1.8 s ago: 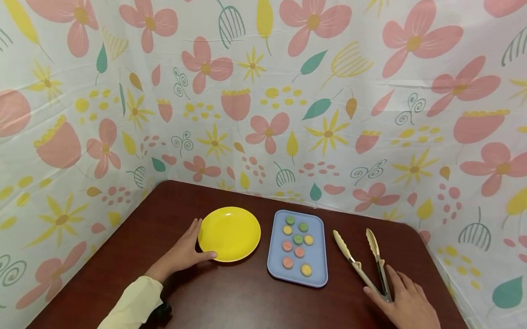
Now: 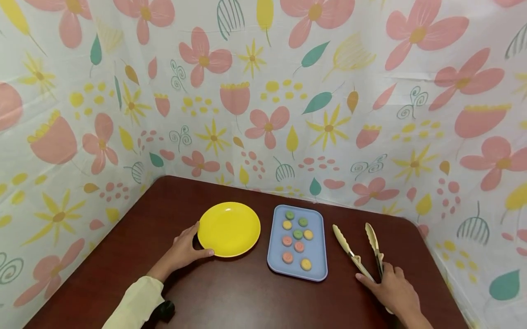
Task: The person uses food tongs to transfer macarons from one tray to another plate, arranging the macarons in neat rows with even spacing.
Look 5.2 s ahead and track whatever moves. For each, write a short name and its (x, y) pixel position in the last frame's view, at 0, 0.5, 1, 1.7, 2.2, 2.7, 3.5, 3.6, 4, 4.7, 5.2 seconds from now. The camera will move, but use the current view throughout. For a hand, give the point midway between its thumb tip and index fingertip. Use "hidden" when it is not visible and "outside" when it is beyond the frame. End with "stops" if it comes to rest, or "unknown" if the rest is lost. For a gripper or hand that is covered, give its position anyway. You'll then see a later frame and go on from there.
metal tongs with cream tips: (367, 257) (368, 258) (370, 258) (379, 256) (378, 259) (365, 269) (351, 274) (350, 274) (347, 273) stops
right hand: (381, 271) (381, 268) (385, 268) (396, 266) (397, 268) (383, 275) (369, 280) (368, 281) stops

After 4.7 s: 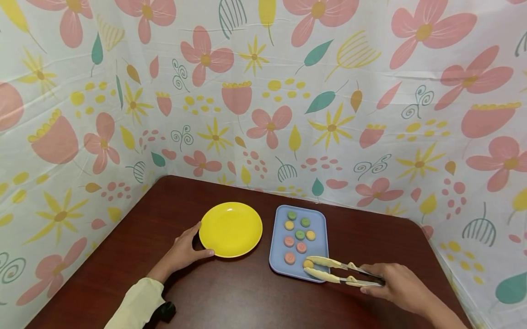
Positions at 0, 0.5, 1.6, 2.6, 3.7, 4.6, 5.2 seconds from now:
metal tongs with cream tips: (348, 273) (349, 271) (322, 235) (280, 218) (251, 218) (248, 218) (269, 216)
yellow macaron: (308, 264) (309, 260) (284, 225) (247, 212) (224, 213) (221, 216) (221, 216)
right hand: (366, 281) (368, 279) (341, 241) (299, 223) (268, 222) (266, 222) (287, 222)

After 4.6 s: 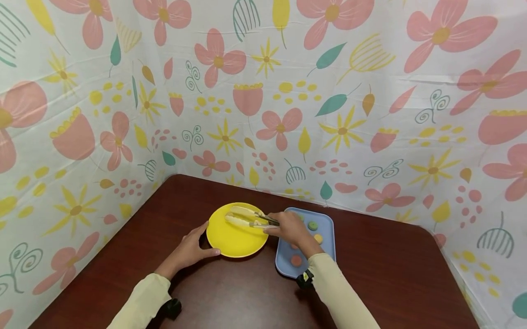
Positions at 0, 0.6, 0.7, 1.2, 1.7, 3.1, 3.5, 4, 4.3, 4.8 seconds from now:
metal tongs with cream tips: (255, 219) (277, 217) (285, 219) (317, 240) (330, 261) (334, 274) (334, 267) (327, 252) (316, 242) (296, 226)
pink macaron: (296, 260) (296, 260) (296, 260) (296, 260) (296, 260) (296, 261) (295, 253) (288, 238) (278, 230) (262, 218)
right hand: (273, 224) (294, 224) (302, 225) (336, 246) (349, 271) (353, 284) (352, 275) (345, 259) (336, 249) (314, 233)

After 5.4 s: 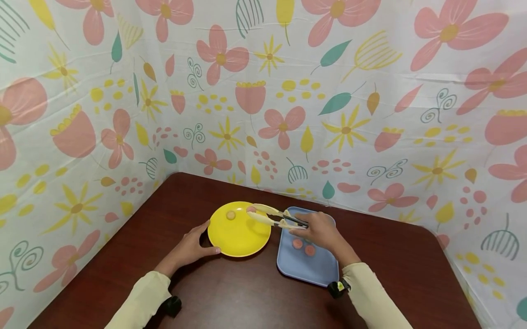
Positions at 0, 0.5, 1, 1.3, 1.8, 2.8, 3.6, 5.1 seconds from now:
metal tongs with cream tips: (282, 218) (270, 219) (268, 221) (273, 218) (301, 221) (345, 259) (346, 267) (340, 248)
pink macaron: (251, 210) (242, 213) stops
pink macaron: (310, 249) (310, 249) (310, 249) (310, 249) (310, 249) (310, 249) (310, 249) (302, 229)
right hand: (299, 224) (287, 227) (286, 227) (291, 226) (320, 230) (363, 269) (365, 279) (357, 258)

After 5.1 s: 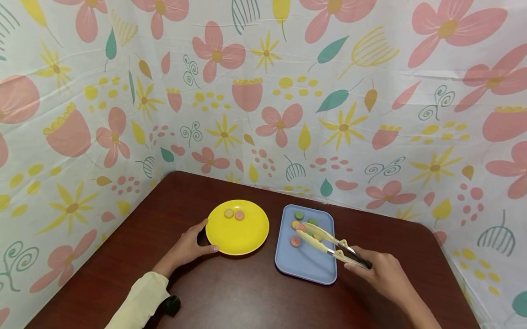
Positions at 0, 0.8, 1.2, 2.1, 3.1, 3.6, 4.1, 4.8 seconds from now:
metal tongs with cream tips: (338, 246) (302, 219) (288, 218) (283, 220) (328, 236) (332, 249) (331, 256) (330, 256)
pink macaron: (300, 228) (269, 208) (257, 209) (250, 216) stops
right hand: (355, 256) (321, 227) (306, 224) (302, 226) (345, 245) (349, 259) (347, 265) (347, 265)

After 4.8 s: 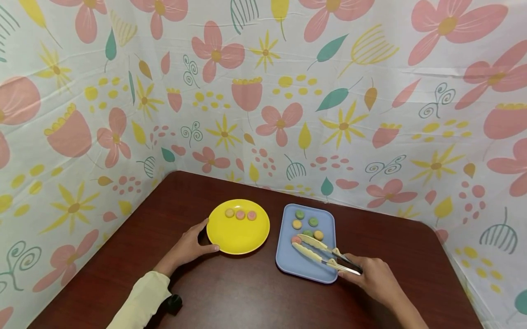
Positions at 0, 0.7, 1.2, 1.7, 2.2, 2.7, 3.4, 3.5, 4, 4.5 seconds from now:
metal tongs with cream tips: (330, 255) (329, 248) (313, 238) (295, 228) (275, 226) (263, 227) (257, 226) (256, 226) (269, 223) (299, 219)
pink macaron: (296, 240) (294, 233) (278, 223) (260, 218) (243, 218) (234, 221) (229, 221) stops
right hand: (348, 264) (347, 257) (332, 245) (312, 235) (293, 232) (280, 233) (273, 232) (274, 231) (287, 229) (317, 226)

